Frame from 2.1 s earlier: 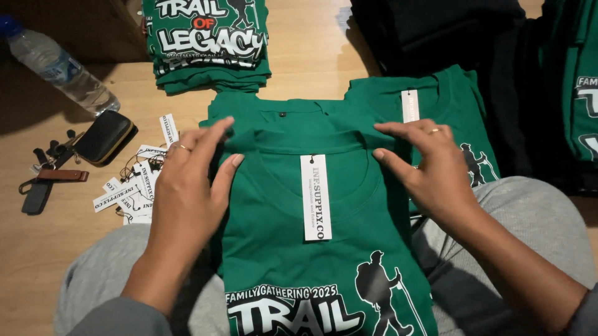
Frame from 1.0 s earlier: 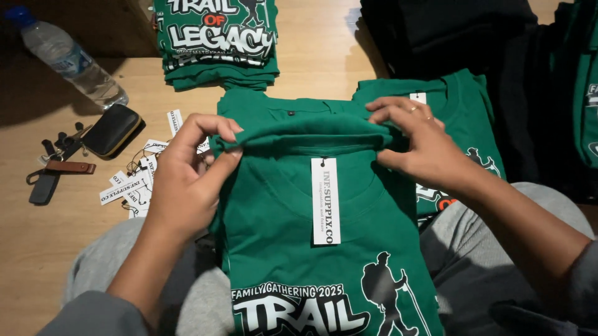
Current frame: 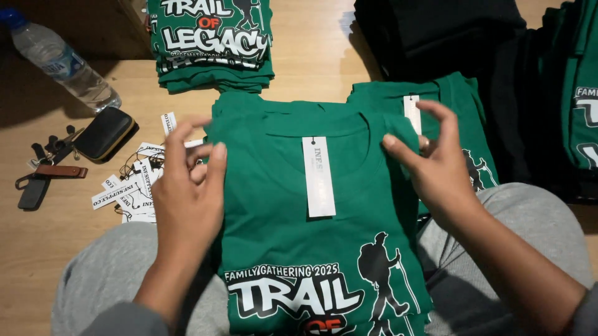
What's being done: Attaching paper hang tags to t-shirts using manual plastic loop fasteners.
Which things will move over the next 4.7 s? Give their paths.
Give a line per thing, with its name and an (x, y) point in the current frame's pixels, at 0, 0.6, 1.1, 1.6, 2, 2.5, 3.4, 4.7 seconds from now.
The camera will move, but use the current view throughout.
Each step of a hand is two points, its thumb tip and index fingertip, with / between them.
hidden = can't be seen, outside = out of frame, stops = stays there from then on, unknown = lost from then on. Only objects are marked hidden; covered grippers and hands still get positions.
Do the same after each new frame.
green printed t-shirt: (320, 222) (380, 183) (454, 152) (439, 152) (439, 148) stops
green printed t-shirt: hidden (222, 206) (222, 206) (222, 206) (222, 206) (222, 206) (320, 240) (307, 220)
left hand: (219, 149)/(208, 125) (317, 133)/(335, 93) (378, 129)/(397, 79) (399, 129)/(398, 95) (402, 120)/(394, 89) (310, 167)/(311, 134) (305, 176)/(301, 170) (311, 133)/(310, 130)
right hand: (388, 142)/(416, 106) (459, 140)/(459, 101) (507, 99)/(498, 66) (471, 122)/(470, 93) (425, 129)/(436, 98) (333, 180)/(330, 138) (323, 158)/(316, 156) (323, 131)/(323, 131)

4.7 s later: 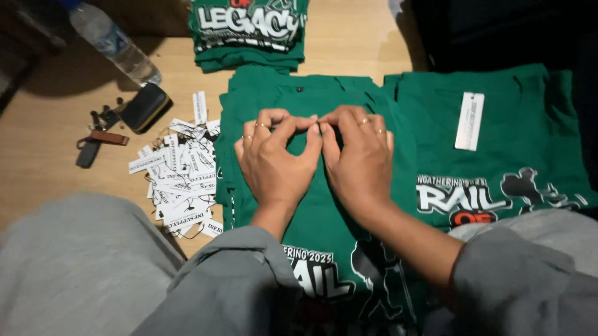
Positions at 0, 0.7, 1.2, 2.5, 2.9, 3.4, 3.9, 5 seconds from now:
green printed t-shirt: (318, 215) (317, 220) (309, 217) (309, 218) (309, 218) (309, 217) (314, 216) (295, 194)
left hand: (313, 130)/(311, 126) (315, 132)/(315, 129) (314, 133)/(316, 129) (308, 134)/(311, 130) (310, 134)/(311, 129) (309, 136)/(306, 122) (260, 137)/(227, 137) (221, 105)/(211, 108)
right hand: (325, 128)/(325, 128) (330, 133)/(334, 134) (332, 134)/(334, 132) (327, 131)/(330, 132) (325, 133)/(328, 132) (320, 125)/(316, 121) (382, 130)/(425, 136) (364, 113)/(378, 94)

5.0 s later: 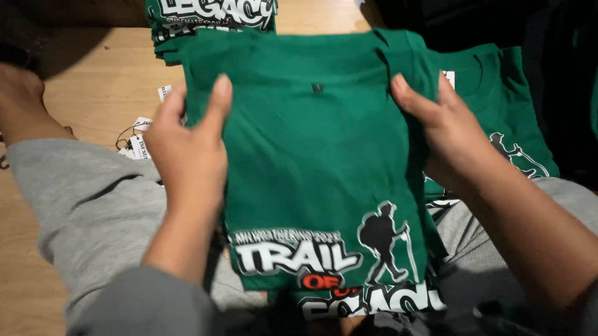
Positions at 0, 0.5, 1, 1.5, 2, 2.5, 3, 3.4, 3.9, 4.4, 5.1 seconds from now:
green printed t-shirt: (318, 173) (313, 173) (314, 190) (308, 199) stops
white hang tag with black loop: hidden hidden hidden hidden hidden (198, 177) (187, 179) (193, 190) (202, 207) (214, 229) hidden
left hand: (229, 80)/(214, 87) (245, 118)/(220, 131) (225, 144)/(208, 172) (241, 135)/(216, 102) (271, 136)/(275, 116) (205, 177)/(202, 164) (167, 147)/(169, 151) (235, 130)/(237, 134) (323, 150)/(329, 147) (233, 122)/(235, 129) (324, 149)/(327, 134)
right hand: (388, 78)/(392, 63) (379, 115)/(399, 134) (371, 133)/(407, 154) (354, 138)/(366, 105) (314, 145)/(300, 112) (318, 143)/(304, 112) (318, 143)/(303, 112) (316, 144)/(303, 119) (316, 156)/(310, 141) (322, 147)/(317, 159) (330, 138)/(317, 147)

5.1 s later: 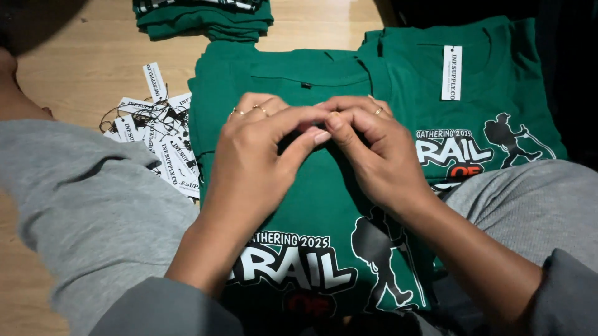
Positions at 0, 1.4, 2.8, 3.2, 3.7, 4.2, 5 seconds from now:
left hand: (325, 133)/(327, 117) (282, 82)/(282, 85) (284, 80)/(292, 82) (288, 81)/(292, 82) (290, 80)/(293, 82) (290, 81)/(292, 83) (298, 81)/(300, 78)
right hand: (331, 121)/(316, 131) (300, 84)/(305, 84) (309, 87)/(313, 86) (309, 87)/(312, 88) (307, 89)/(312, 88) (306, 88)/(312, 88) (315, 87)/(311, 88)

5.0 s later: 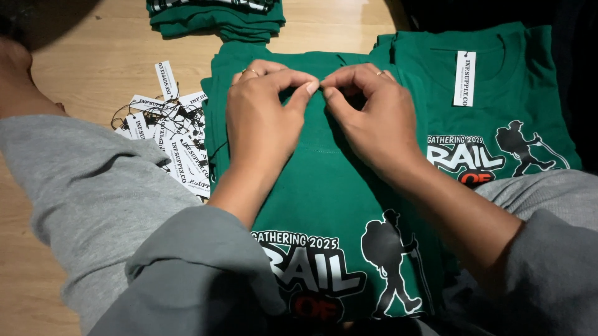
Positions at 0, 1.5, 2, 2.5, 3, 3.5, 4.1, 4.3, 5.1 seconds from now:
left hand: (311, 84)/(313, 80) (310, 92)/(315, 89) (310, 88)/(311, 89) (312, 88)/(319, 74) (312, 97)/(319, 91) (304, 91)/(306, 84) (304, 86)/(306, 92) (309, 84)/(308, 88) (311, 88)/(314, 89)

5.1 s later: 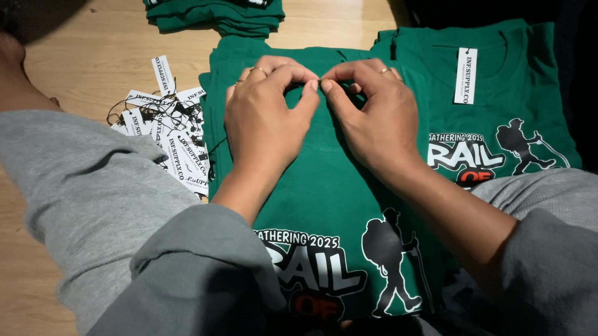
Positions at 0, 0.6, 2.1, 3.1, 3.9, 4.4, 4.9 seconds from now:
white hang tag with black loop: hidden hidden hidden (236, 100) (314, 155) (312, 125) (314, 117)
left hand: (312, 84)/(315, 86) (313, 88)/(316, 72) (314, 87)/(319, 83) (252, 109)/(239, 62) (290, 113)/(283, 86) (335, 172)/(317, 108) (336, 159)/(318, 102)
right hand: (328, 83)/(327, 85) (327, 85)/(330, 87) (332, 85)/(334, 90) (365, 76)/(366, 86) (379, 99)/(381, 110) (380, 137)/(377, 146) (354, 148)/(358, 146)

